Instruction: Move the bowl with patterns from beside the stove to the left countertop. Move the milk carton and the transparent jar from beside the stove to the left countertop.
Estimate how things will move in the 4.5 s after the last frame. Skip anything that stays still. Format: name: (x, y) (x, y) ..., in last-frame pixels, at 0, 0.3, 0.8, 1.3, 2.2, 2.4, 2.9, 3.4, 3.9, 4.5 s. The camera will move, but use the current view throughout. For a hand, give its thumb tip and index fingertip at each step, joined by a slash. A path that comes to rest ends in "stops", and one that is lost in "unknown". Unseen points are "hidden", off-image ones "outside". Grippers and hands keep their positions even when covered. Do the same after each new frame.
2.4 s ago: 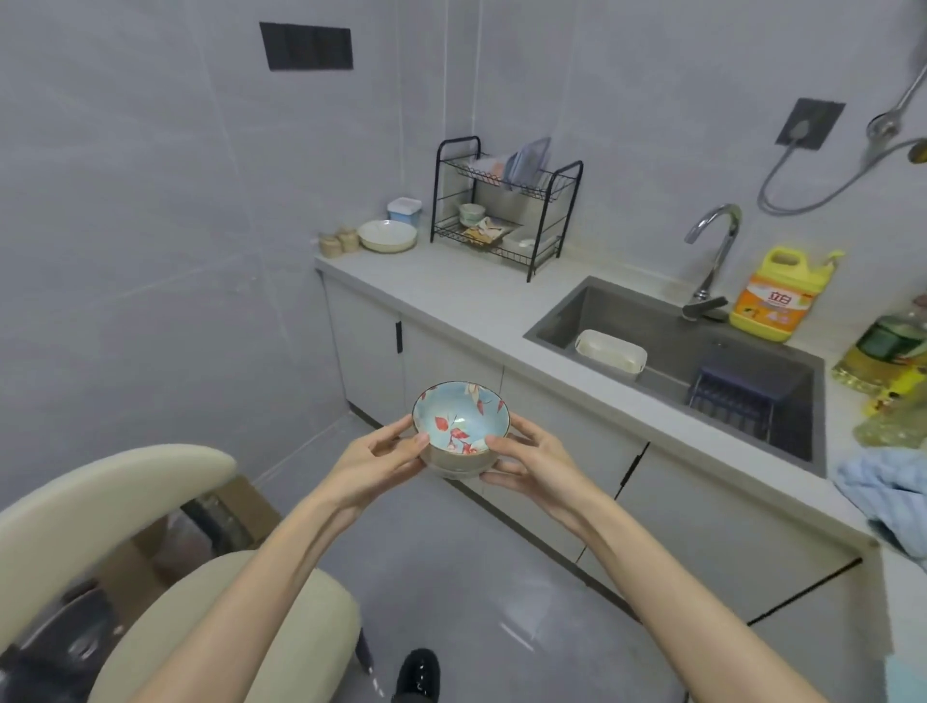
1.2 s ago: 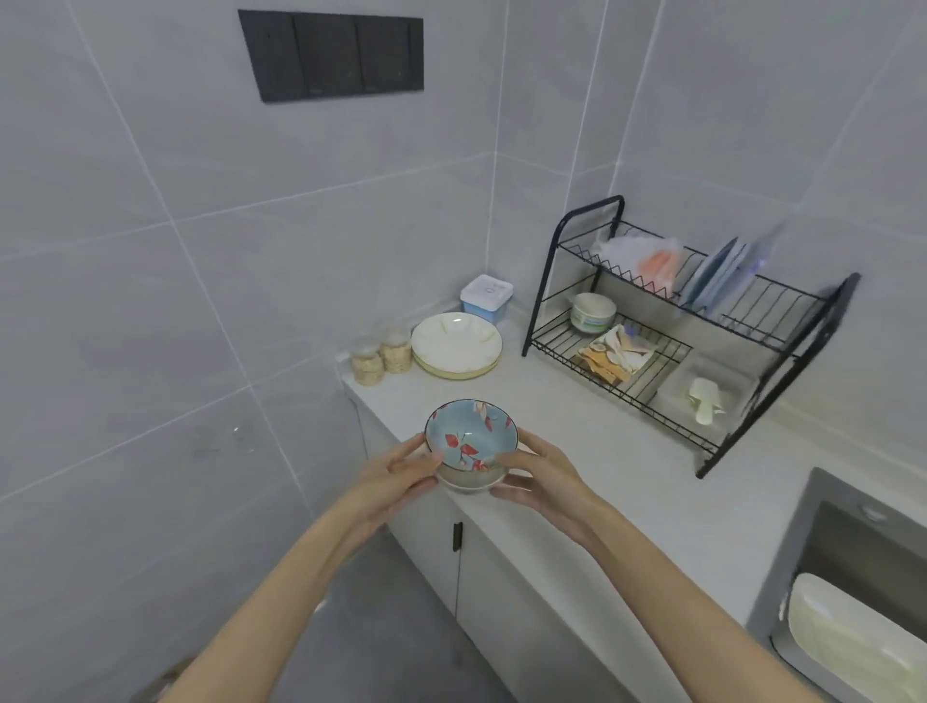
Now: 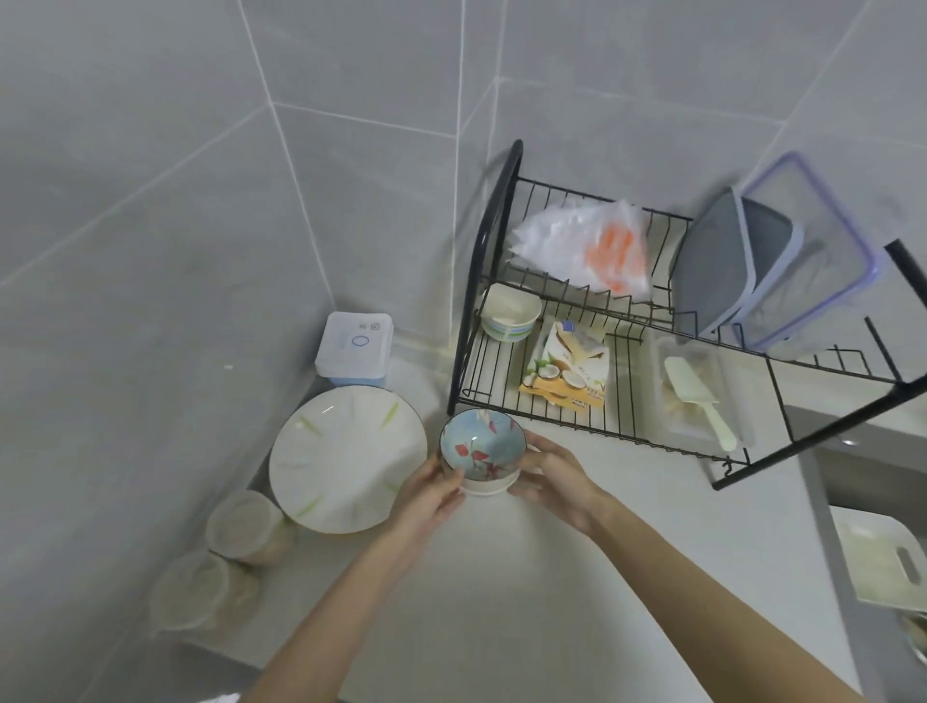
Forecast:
left hand: (464, 470)/(464, 446) (472, 480)/(463, 463) (637, 582)/(644, 566) outside unknown
right hand: (507, 469)/(498, 435) (519, 466)/(520, 450) (743, 599)/(728, 572) outside unknown

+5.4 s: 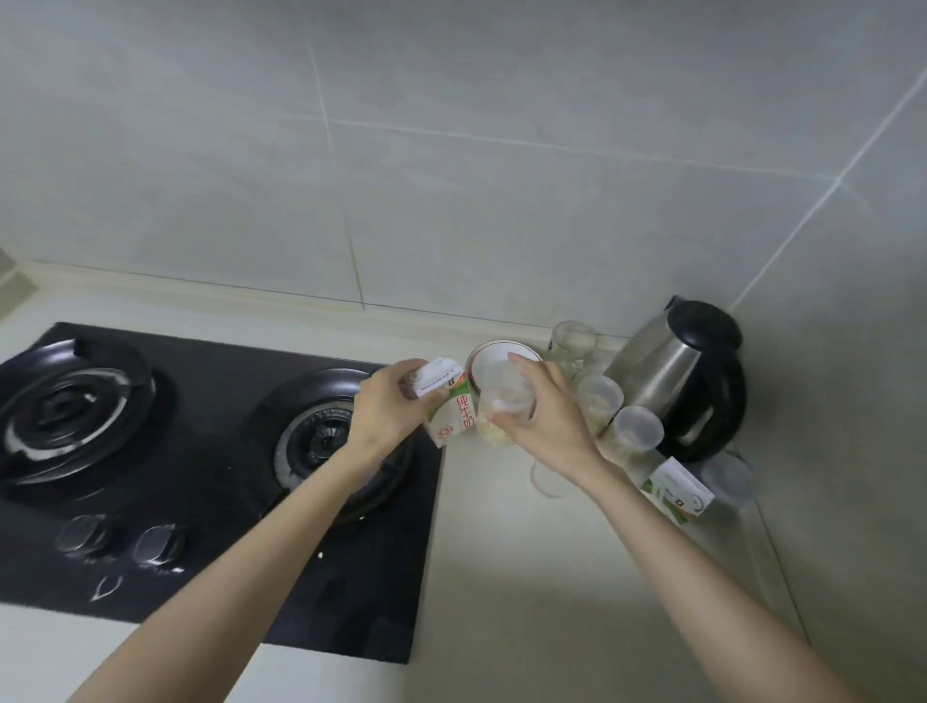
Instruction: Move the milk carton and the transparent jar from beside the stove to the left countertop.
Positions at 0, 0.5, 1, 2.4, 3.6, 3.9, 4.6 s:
milk carton with red lettering: (445, 400) (164, 449) outside hidden hidden hidden hidden
lidded transparent jar of oats: (504, 403) (246, 418) outside hidden hidden hidden hidden
left hand: (448, 388)/(436, 368) (148, 443)/(109, 406) outside unknown
right hand: (491, 412)/(509, 356) (233, 438)/(230, 354) outside unknown

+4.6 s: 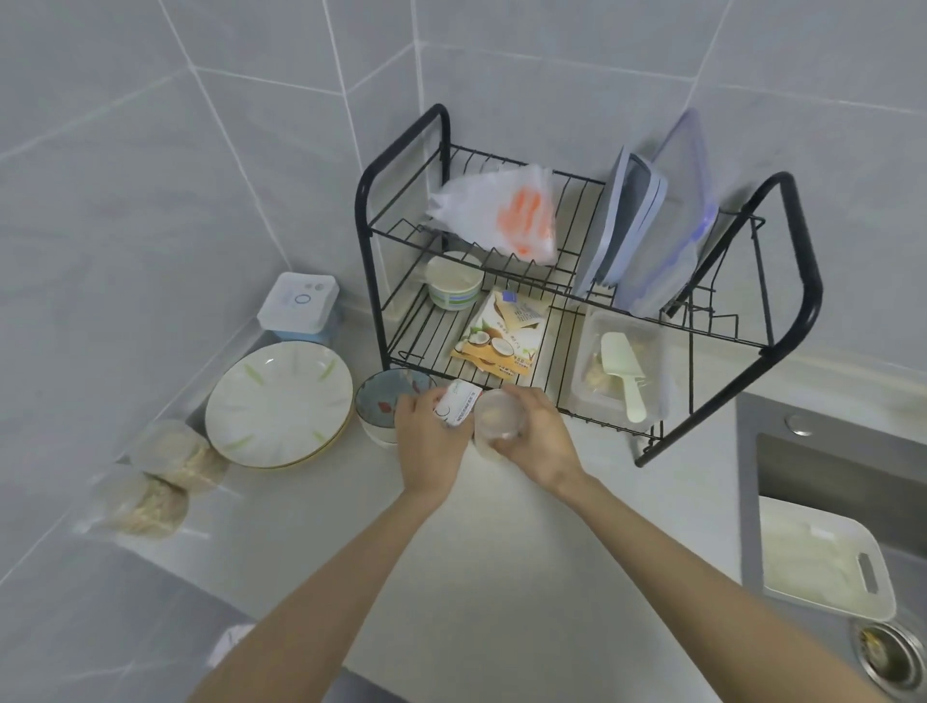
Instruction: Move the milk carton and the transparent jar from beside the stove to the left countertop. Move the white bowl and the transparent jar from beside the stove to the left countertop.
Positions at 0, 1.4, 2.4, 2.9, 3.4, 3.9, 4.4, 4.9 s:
left hand: (472, 420)/(449, 394) outside unknown
right hand: (493, 440)/(501, 387) outside unknown

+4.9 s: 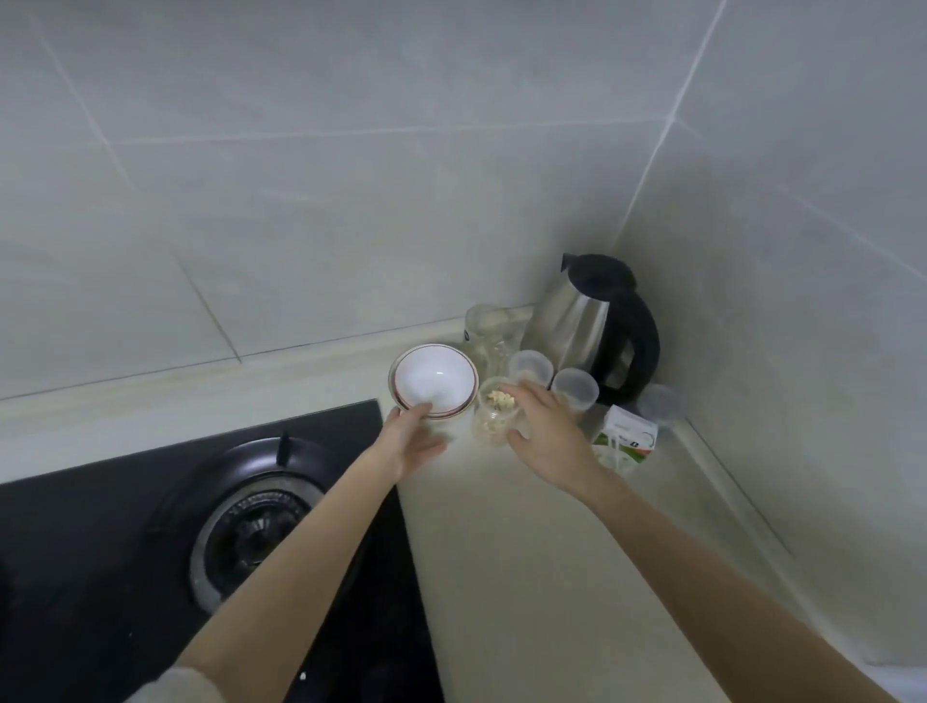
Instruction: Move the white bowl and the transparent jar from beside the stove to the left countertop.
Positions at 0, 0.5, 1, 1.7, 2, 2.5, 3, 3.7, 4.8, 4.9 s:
white bowl with red rim: (433, 381) (433, 384) (413, 364) outside hidden hidden hidden hidden hidden hidden
open transparent jar of oats: (497, 409) (495, 412) (491, 414) outside outside hidden hidden hidden hidden hidden
left hand: (434, 406)/(429, 408) (423, 416)/(423, 401) (397, 403)/(398, 396) outside unknown
right hand: (511, 429)/(500, 386) (489, 415)/(495, 371) (481, 418)/(495, 371) outside/(346, 673) outside unknown

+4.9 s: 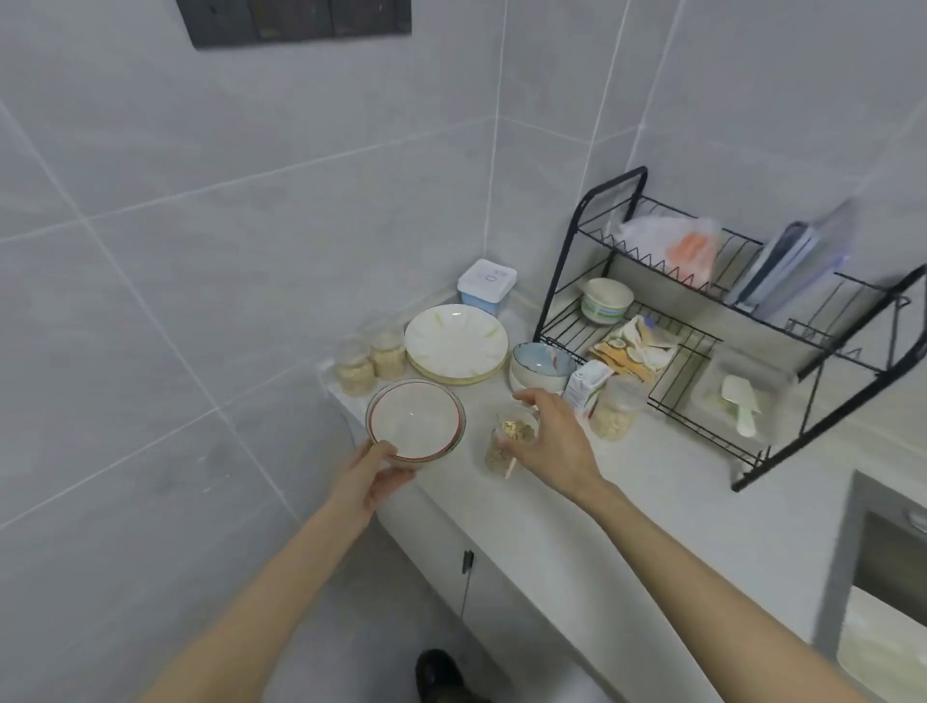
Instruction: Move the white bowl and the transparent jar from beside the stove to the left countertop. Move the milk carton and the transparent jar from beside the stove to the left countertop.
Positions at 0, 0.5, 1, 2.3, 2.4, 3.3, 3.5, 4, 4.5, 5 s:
white bowl with red rim: (416, 422) (405, 365) (399, 358) (401, 436) hidden hidden hidden hidden hidden hidden
open transparent jar of oats: (510, 439) (492, 372) (487, 365) (494, 409) (494, 409) hidden hidden hidden hidden hidden
left hand: (396, 450)/(393, 444) (390, 406)/(381, 402) (389, 404)/(384, 403) outside outside unknown
right hand: (499, 436)/(515, 393) (487, 387)/(494, 356) (489, 378)/(491, 357) outside outside unknown

